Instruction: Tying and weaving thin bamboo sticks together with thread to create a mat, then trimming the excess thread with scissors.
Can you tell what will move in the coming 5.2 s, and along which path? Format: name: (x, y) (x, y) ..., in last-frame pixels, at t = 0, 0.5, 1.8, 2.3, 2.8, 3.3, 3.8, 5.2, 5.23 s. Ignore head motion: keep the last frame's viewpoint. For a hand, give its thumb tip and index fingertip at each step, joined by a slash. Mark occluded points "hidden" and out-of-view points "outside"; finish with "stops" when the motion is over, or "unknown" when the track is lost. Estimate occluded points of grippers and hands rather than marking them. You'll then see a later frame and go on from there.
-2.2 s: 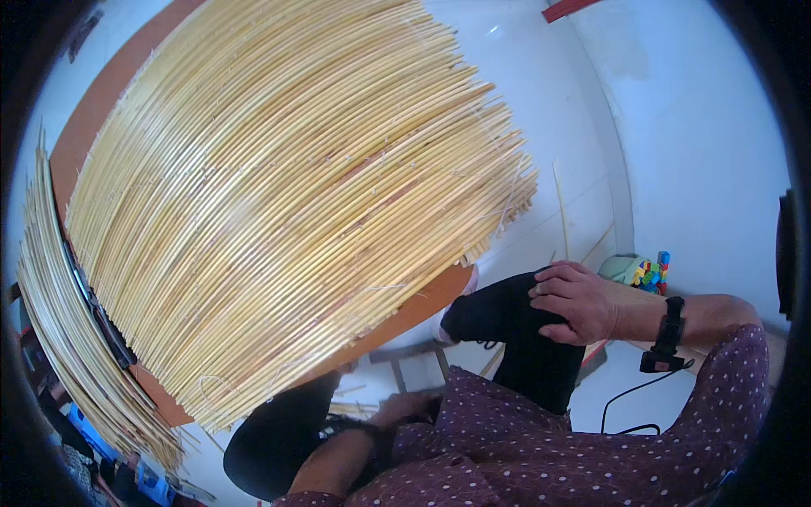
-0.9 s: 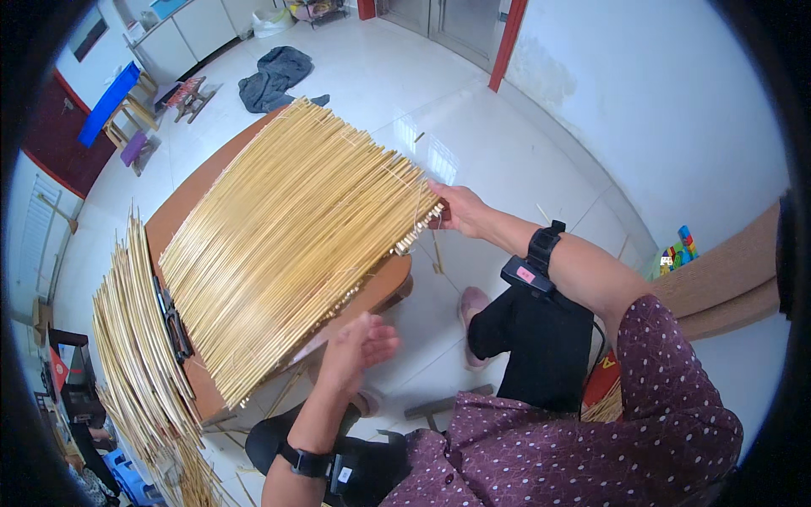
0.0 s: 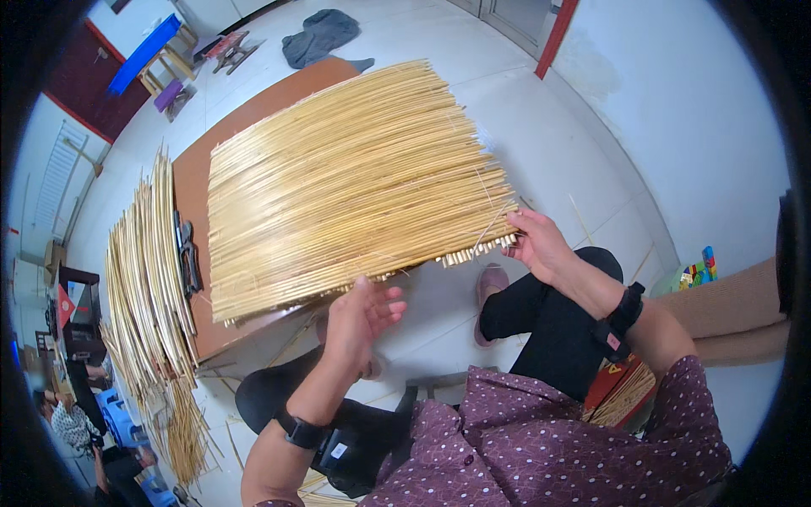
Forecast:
bamboo stick mat: (345, 188) (338, 185) (332, 186) (341, 178) (342, 181) (345, 181) (344, 182) (347, 169) (346, 169)
left hand: (359, 272)/(384, 281) (347, 277)/(370, 281) (342, 278)/(365, 278) (329, 284)/(346, 281) (305, 275)/(339, 272) (296, 271)/(342, 274) (322, 269)/(357, 275) (358, 286)/(346, 244) (356, 285)/(343, 243)
right hand: (509, 212)/(500, 212) (503, 210)/(487, 221) (470, 232)/(459, 241) (500, 208)/(487, 213) (510, 203)/(498, 210) (515, 203)/(503, 209) (526, 195)/(512, 195) (537, 161)/(520, 165) (537, 160)/(521, 164)

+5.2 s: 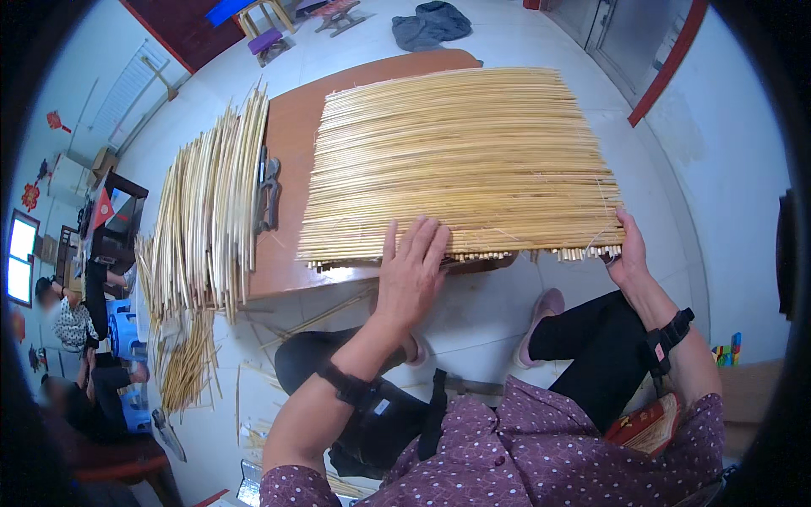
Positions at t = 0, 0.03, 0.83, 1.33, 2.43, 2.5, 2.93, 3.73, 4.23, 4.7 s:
bamboo stick mat: (454, 160) (452, 159) (470, 159) (485, 120) (484, 129) (483, 134) (473, 155) (465, 167) stops
left hand: (441, 268)/(448, 227) (440, 267)/(445, 225) (413, 237)/(424, 208) (418, 181)/(427, 146) (421, 191)/(432, 160) (421, 200)/(431, 170) (410, 224)/(421, 200) (441, 239)/(444, 240) (449, 243)/(459, 243) (445, 245)/(454, 243)
right hand: (619, 205)/(604, 205) (620, 204)/(605, 204) (633, 194)/(612, 193) (644, 188)/(622, 191) (499, 208)/(487, 199) (500, 213)/(492, 199) (494, 267)/(487, 251) (487, 280)/(483, 270) (487, 283)/(484, 276) (480, 292)/(485, 292)

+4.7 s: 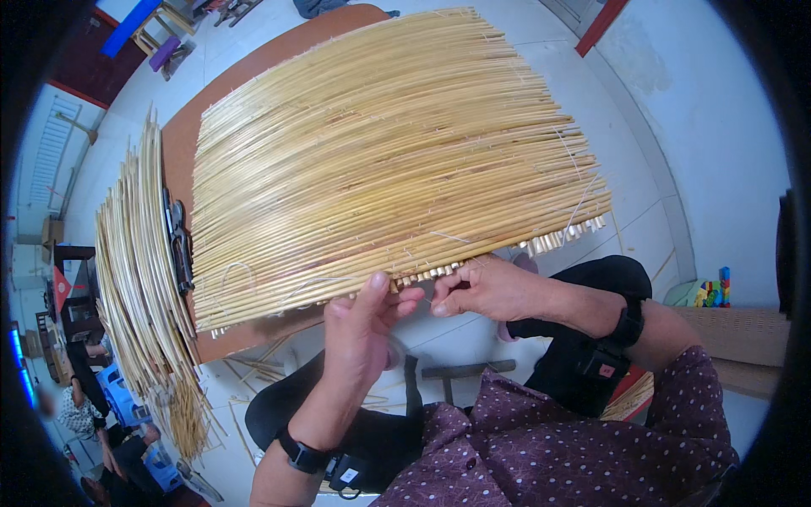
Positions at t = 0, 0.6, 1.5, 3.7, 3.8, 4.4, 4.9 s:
bamboo stick mat: (378, 158) (379, 163) (423, 314) (411, 287) (412, 284) (424, 277) (478, 296)
needle with white thread: (428, 299) (422, 289) (450, 417) hidden hidden hidden hidden
left hand: (378, 272)/(391, 259) (377, 270)/(386, 262) (411, 414)/(420, 411) (447, 432)/(442, 431) (451, 430)/(443, 429) (425, 404)/(416, 381) (414, 430)/(378, 421)
right hand: (436, 307)/(442, 304) (438, 300)/(432, 305) (466, 422)/(459, 422) (474, 383)/(454, 379) (469, 382)/(449, 379) (468, 366)/(448, 364) (519, 373)/(495, 346)

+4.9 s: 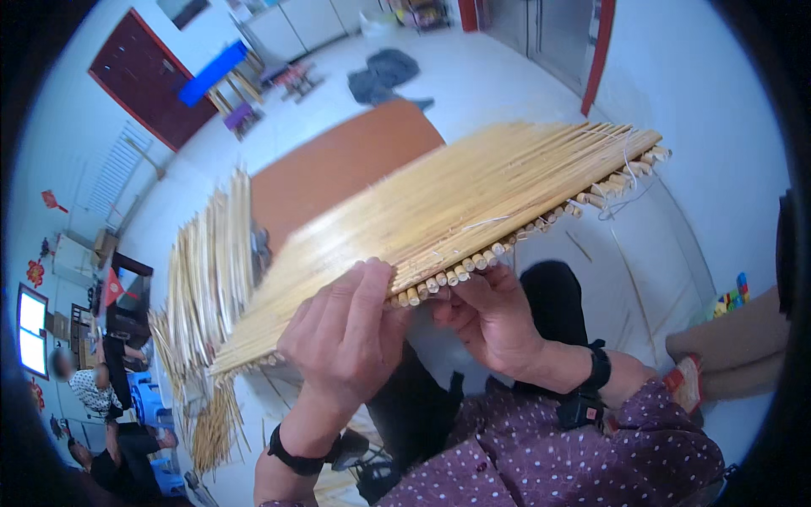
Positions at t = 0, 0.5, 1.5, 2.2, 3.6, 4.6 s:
bamboo stick mat: (424, 215) (375, 143) (346, 145) (337, 154) (329, 162) (398, 222)
needle with white thread: hidden (352, 176) (334, 168) (340, 159) (327, 157) hidden
left hand: (399, 290)/(379, 260) (309, 176)/(290, 165) (287, 163)/(274, 144) (291, 145)/(282, 146) (284, 149)/(273, 147) (394, 311)/(389, 292)
right hand: (462, 274)/(451, 265) (379, 191)/(381, 159) (377, 193)/(363, 166) (380, 175)/(392, 171) (367, 173)/(369, 157) (467, 398)/(469, 386)

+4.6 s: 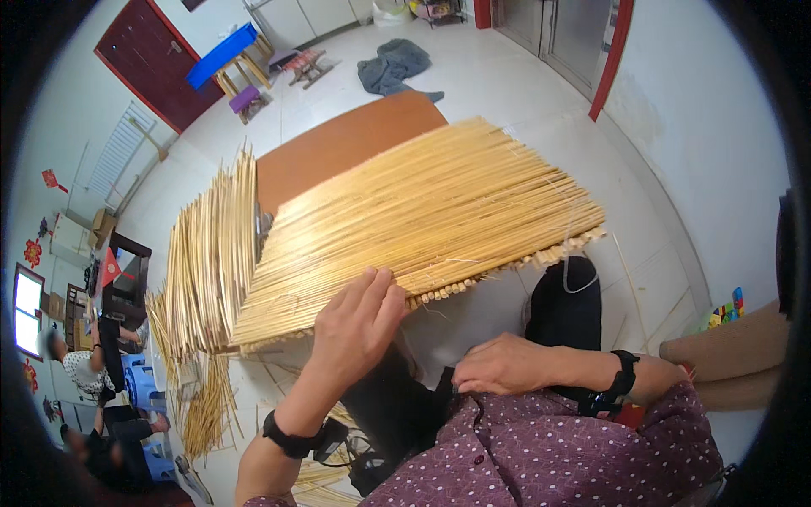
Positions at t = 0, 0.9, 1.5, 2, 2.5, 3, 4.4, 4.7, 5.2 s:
bamboo stick mat: (405, 218) (400, 224) (401, 197) (401, 197) (410, 223) (390, 226) (387, 235) (388, 231) (394, 230)
needle with white thread: hidden hidden (460, 211) (504, 185) hidden hidden hidden hidden (431, 270)
left hand: (398, 304)/(395, 285) (411, 333)/(409, 301) (299, 277)/(252, 150) (165, 356)/(165, 237) (431, 314)/(436, 328) (382, 317)/(395, 319) (388, 313)/(396, 309) (393, 310)/(402, 307) (390, 319)/(400, 317)
right hand: (466, 390)/(467, 378) (447, 355)/(448, 347) (459, 220)/(464, 224) (513, 179)/(513, 182) (515, 197)/(512, 203) (526, 192)/(523, 195) (527, 168)/(529, 170) (474, 222)/(476, 221) (439, 266)/(439, 264)

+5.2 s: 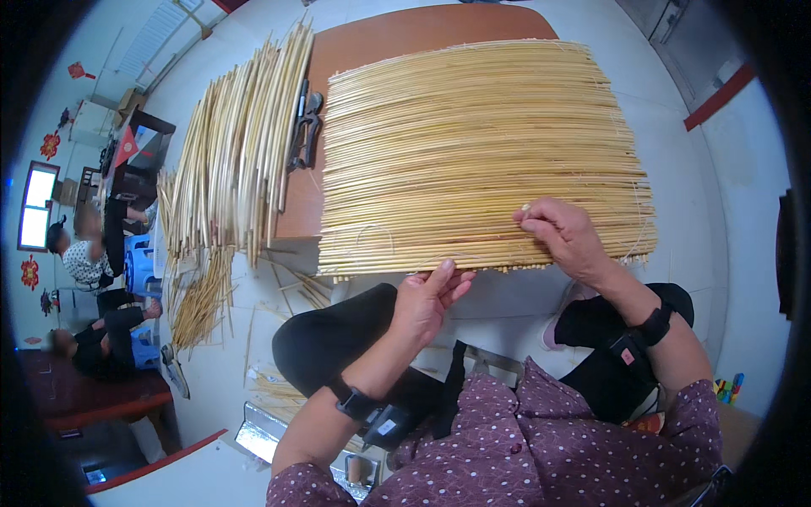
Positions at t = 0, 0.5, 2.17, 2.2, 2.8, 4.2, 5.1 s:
needle with white thread: (520, 218) (511, 215) hidden hidden (635, 191) (626, 181) hidden
left hand: (448, 257)/(458, 257) (442, 258)/(439, 259) (431, 247)/(425, 241) (430, 246)/(423, 239) (494, 234)/(493, 222) (549, 156)/(547, 145) (423, 152)/(419, 142)
right hand: (531, 218)/(530, 215) (518, 217)/(518, 215) (518, 212)/(520, 213) (518, 210)/(519, 210) (641, 188)/(633, 195) (626, 184)/(620, 193) (597, 163)/(593, 167)

